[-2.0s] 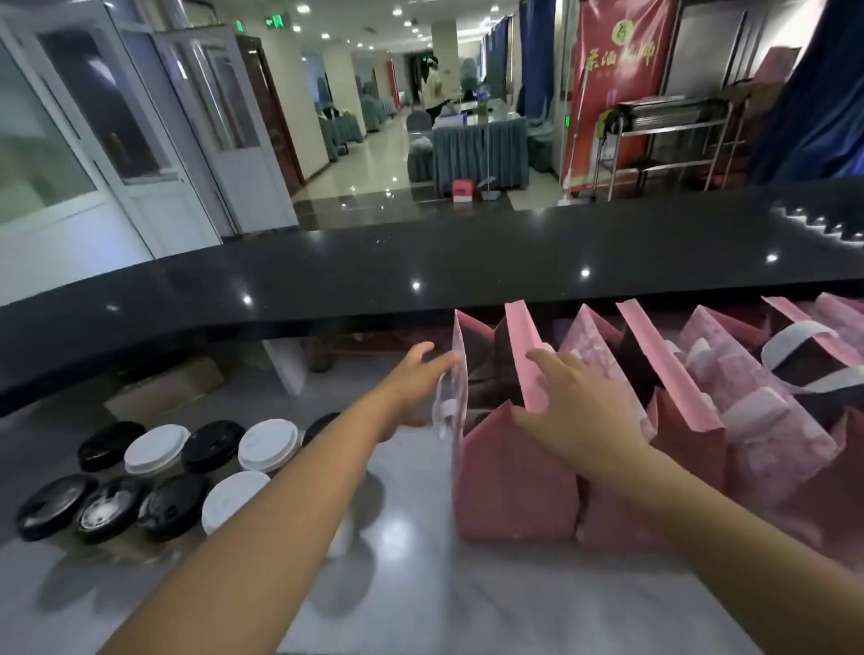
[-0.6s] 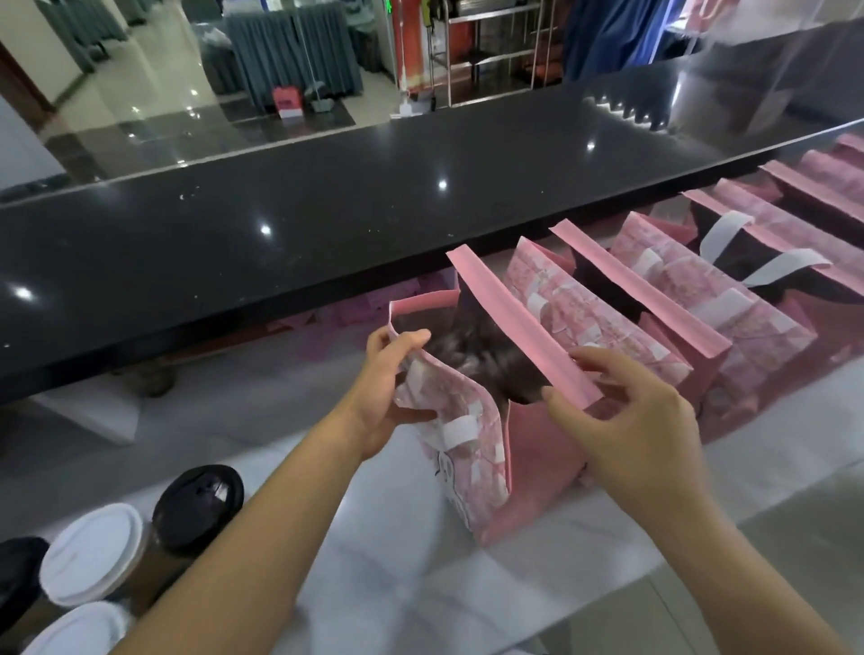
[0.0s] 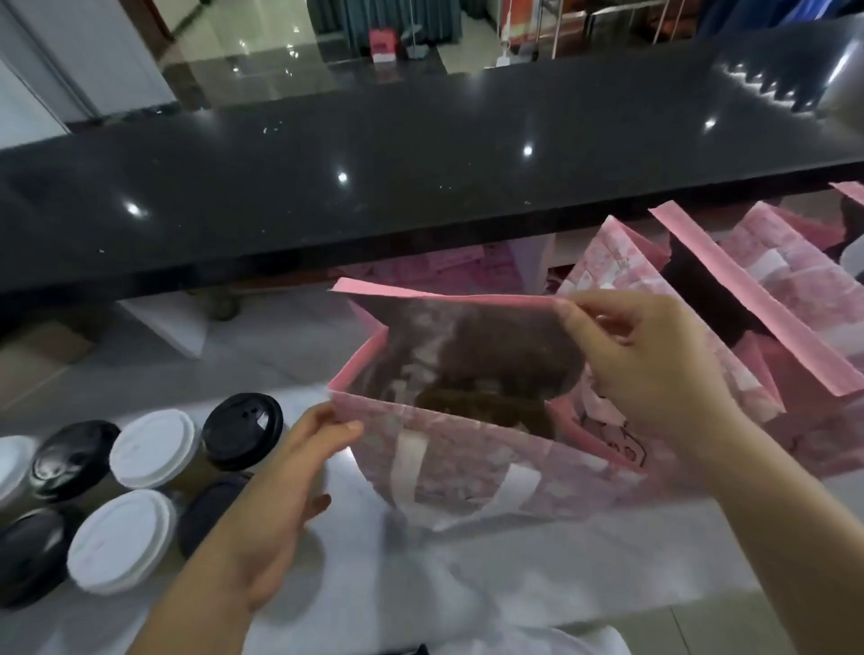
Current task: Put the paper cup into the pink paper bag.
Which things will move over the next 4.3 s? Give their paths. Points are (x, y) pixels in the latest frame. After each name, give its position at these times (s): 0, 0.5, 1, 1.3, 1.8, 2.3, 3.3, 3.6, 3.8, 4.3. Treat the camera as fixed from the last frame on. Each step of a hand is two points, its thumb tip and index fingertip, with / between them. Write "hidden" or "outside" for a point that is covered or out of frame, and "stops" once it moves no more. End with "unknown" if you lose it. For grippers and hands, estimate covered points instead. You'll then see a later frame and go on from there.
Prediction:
pink patterned paper bag: (479, 419) (470, 423) (453, 427) (450, 443) (442, 447) stops
white paper cup with black lid: (243, 435) (243, 435) (243, 435) (243, 435) (245, 428) (241, 415) (312, 228) (316, 297) (323, 330) (351, 368)
left hand: (361, 433)/(376, 399) (343, 462)/(359, 442) (305, 501)/(325, 485) (271, 513)/(295, 479) (280, 449)/(231, 400) (271, 450)/(232, 367) (349, 362)/(264, 211) (366, 400)/(322, 271) (345, 428)/(331, 293) (331, 481)/(351, 357)
right hand: (560, 310)/(544, 298) (513, 288)/(492, 293) (490, 287)/(475, 292) (449, 347)/(435, 316) (447, 409)/(435, 367) (443, 401)/(428, 363) (310, 294)/(353, 115) (234, 323)/(307, 106) (330, 369)/(262, 198) (382, 437)/(347, 282)

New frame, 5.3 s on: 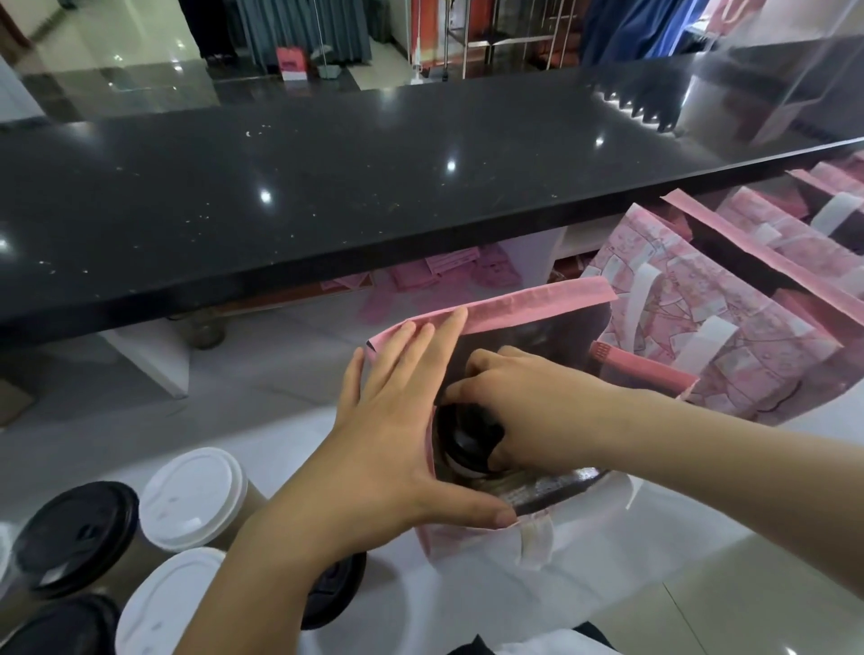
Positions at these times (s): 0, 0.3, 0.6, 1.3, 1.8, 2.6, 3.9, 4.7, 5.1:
white paper cup with black lid: (468, 439) (464, 453) (464, 450) hidden hidden hidden (583, 439) stops
white paper cup with black lid: (333, 589) (333, 589) (333, 589) (333, 589) (326, 560) (424, 378) (688, 303) (588, 404) (564, 423)
left hand: (522, 522)/(473, 301) (522, 520)/(475, 301) (524, 514)/(470, 303) (428, 574)/(349, 383) (384, 610)/(307, 530) (473, 471)/(281, 229) (598, 490)/(522, 318) (597, 511)/(522, 315) (588, 503)/(518, 316)
right hand: (477, 445)/(427, 387) (476, 467)/(441, 412) (481, 463)/(443, 416) (477, 413)/(454, 321) (455, 447)/(419, 361) (593, 452)/(455, 259) (719, 389)/(641, 234) (626, 442)/(568, 376) (589, 418)/(517, 379)

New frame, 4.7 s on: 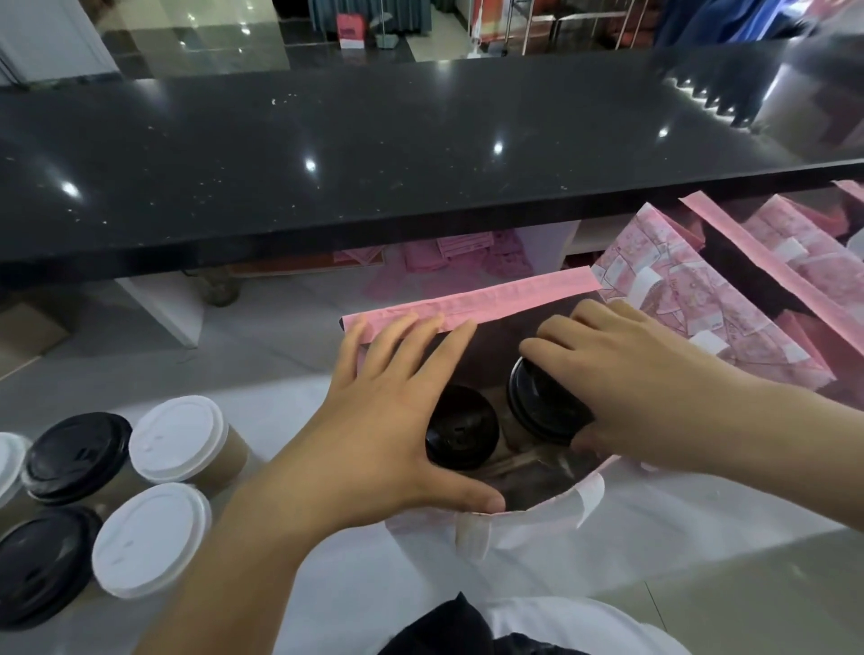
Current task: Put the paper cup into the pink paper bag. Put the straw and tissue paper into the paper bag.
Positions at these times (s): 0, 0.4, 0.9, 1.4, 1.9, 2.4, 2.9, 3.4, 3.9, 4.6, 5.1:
white paper cup with black lid: (544, 402) (527, 419) (526, 412) (519, 414) (509, 420) (524, 421) hidden hidden hidden hidden hidden
left hand: (513, 504)/(478, 305) (509, 496)/(475, 306) (509, 493)/(475, 303) (509, 484)/(475, 298) (510, 487)/(476, 299) (501, 466)/(473, 301) (468, 432)/(403, 330) outside outside unknown
right hand: (577, 445)/(532, 372) (554, 417)/(489, 370) (547, 426)/(489, 360) (541, 425)/(496, 380) (534, 437)/(498, 399) (530, 437)/(473, 371) (575, 503)/(501, 363) outside outside outside outside

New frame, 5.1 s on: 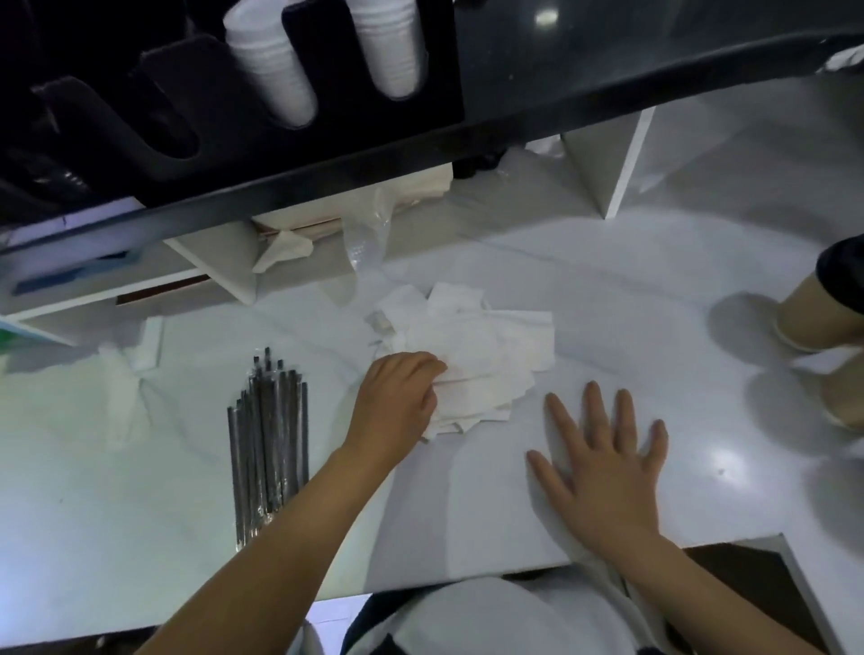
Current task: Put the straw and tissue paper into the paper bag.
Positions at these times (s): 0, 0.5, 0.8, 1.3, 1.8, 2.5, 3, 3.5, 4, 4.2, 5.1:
white tissue paper: (466, 354) (480, 408) (490, 445) (514, 429) (560, 440) (545, 432) (506, 397) (523, 402) (492, 418) (480, 423) (424, 446)
left hand: (423, 386)/(437, 369) (455, 414)/(470, 407) (456, 455)/(468, 447) (408, 379)/(413, 363) (405, 359)/(402, 346) (410, 377)/(407, 373) (453, 386)/(458, 368) (467, 392)/(466, 358) (448, 414)/(444, 381) (442, 434)/(435, 389) (286, 449)/(301, 406)
right hand: (539, 454)/(558, 406) (532, 442)/(525, 369) (510, 454)/(505, 449) (562, 446)/(553, 451) (616, 461)/(605, 469) (603, 437)/(590, 436) (548, 376)/(539, 367) (549, 360)/(553, 316) (540, 391)/(530, 386) (522, 411)/(508, 403) (445, 464)/(433, 442)

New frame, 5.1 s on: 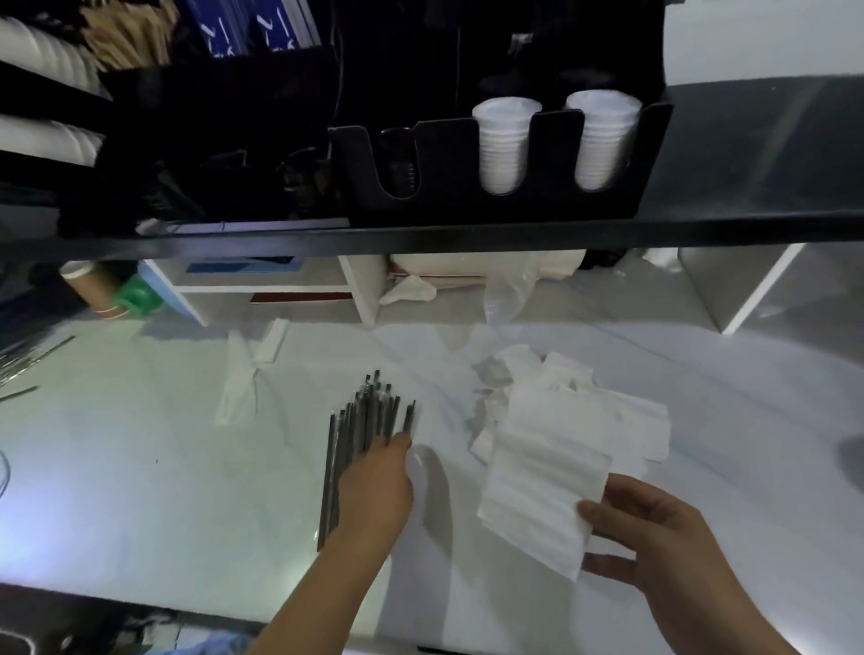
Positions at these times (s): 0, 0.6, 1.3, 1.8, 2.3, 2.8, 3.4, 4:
white tissue paper: (543, 497) (515, 493) (503, 482) (506, 482) (519, 496) (550, 506) (656, 566) outside
pair of wrapped black straws: (405, 425) (397, 468) (475, 481) (500, 494) (517, 504) (572, 503) (637, 545) outside
left hand: (388, 466)/(407, 429) (386, 448)/(394, 438) (479, 490)/(479, 463) (503, 514)/(496, 477) (511, 512)/(497, 486) (486, 404)/(527, 446) (641, 560)/(625, 514) outside
right hand: (580, 517)/(569, 490) (551, 512)/(541, 491) (522, 490)/(501, 456) (515, 482)/(503, 466) (525, 490)/(511, 475) (580, 496)/(566, 479) (662, 530)/(638, 515) outside

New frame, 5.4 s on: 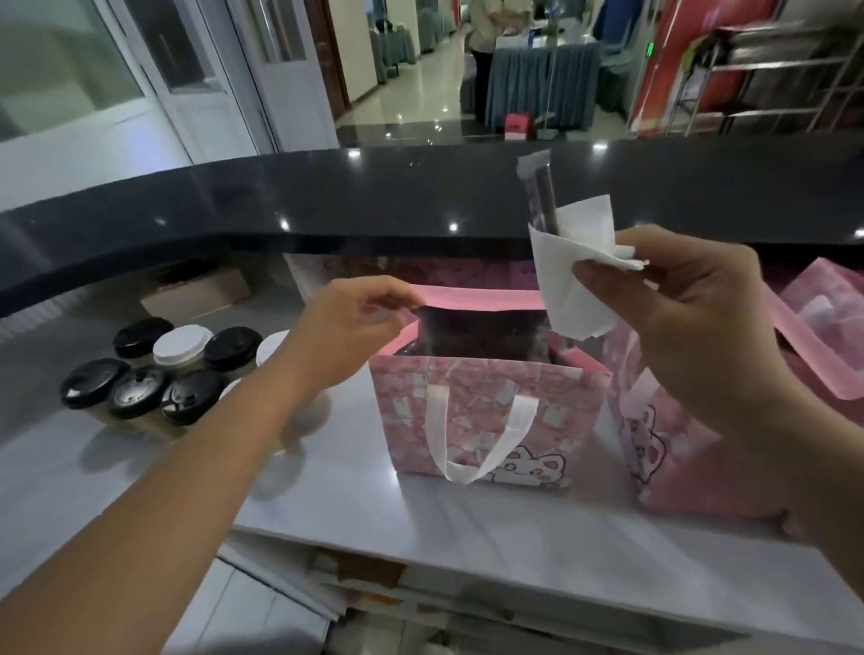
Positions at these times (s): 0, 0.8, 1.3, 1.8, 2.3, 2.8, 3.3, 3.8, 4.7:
pink patterned paper bag: (486, 398) (486, 398) (486, 398) (524, 445) (518, 457) (531, 452) (536, 457) (537, 456) (527, 453)
white tissue paper: (581, 270) (446, 401) hidden hidden hidden hidden hidden hidden hidden
left hand: (413, 319)/(429, 307) (392, 413)/(424, 274) (416, 372)/(446, 272) (468, 296)/(530, 295) (456, 320)/(487, 318) (413, 298)/(426, 294) (422, 352)/(427, 279) (425, 334)/(439, 305) (404, 330)/(418, 297)
right hand: (579, 265)/(574, 240) (454, 401)/(440, 371) (480, 387)/(600, 265) (530, 412)/(602, 305) (571, 370)/(568, 354) (585, 361)/(564, 339) (587, 360)/(570, 343) (603, 368)/(594, 337) (585, 371)/(581, 328)

